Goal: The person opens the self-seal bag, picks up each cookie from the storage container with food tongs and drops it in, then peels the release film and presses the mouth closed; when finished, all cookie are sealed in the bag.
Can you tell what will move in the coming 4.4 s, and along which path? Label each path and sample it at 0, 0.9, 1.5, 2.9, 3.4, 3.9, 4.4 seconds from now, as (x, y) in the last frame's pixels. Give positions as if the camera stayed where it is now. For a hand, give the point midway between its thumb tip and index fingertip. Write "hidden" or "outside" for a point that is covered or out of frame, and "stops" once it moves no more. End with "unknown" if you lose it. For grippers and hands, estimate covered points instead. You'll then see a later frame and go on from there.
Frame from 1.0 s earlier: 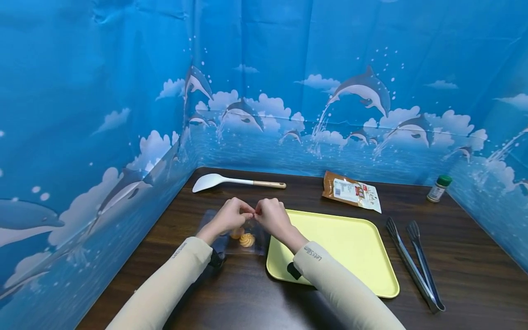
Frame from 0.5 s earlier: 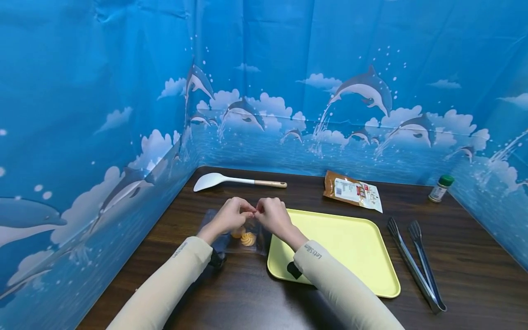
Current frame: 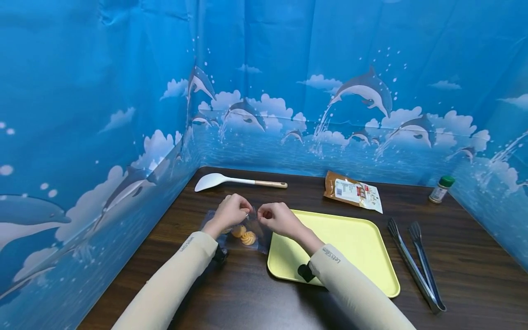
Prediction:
thin clear release film strip: (256, 216) (259, 253) (320, 277) (407, 264) (408, 273) stops
left hand: (245, 211) (251, 206) (248, 206) (248, 212) (246, 209) (244, 203) (240, 197)
right hand: (252, 220) (251, 277) (311, 246) (388, 230) (355, 226) (266, 229) (256, 234)

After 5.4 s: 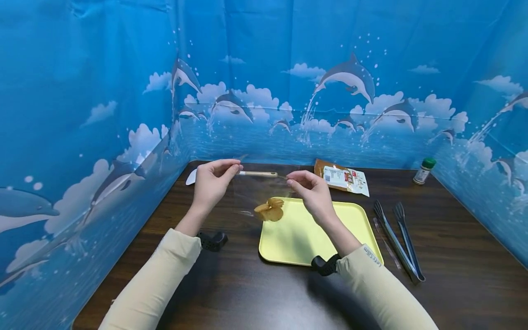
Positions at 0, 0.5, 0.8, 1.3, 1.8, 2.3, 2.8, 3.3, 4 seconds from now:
clear self-seal bag with cookies: (264, 197) (272, 220) (272, 219) (273, 219) (274, 217) (274, 220) (280, 219) (278, 217) (235, 223)
left hand: (235, 166) (240, 189) (241, 193) (241, 194) (250, 196) (266, 203) (249, 198) (254, 193) (211, 198)
right hand: (281, 183) (286, 193) (288, 193) (289, 195) (287, 194) (279, 194) (291, 199) (296, 199) (255, 211)

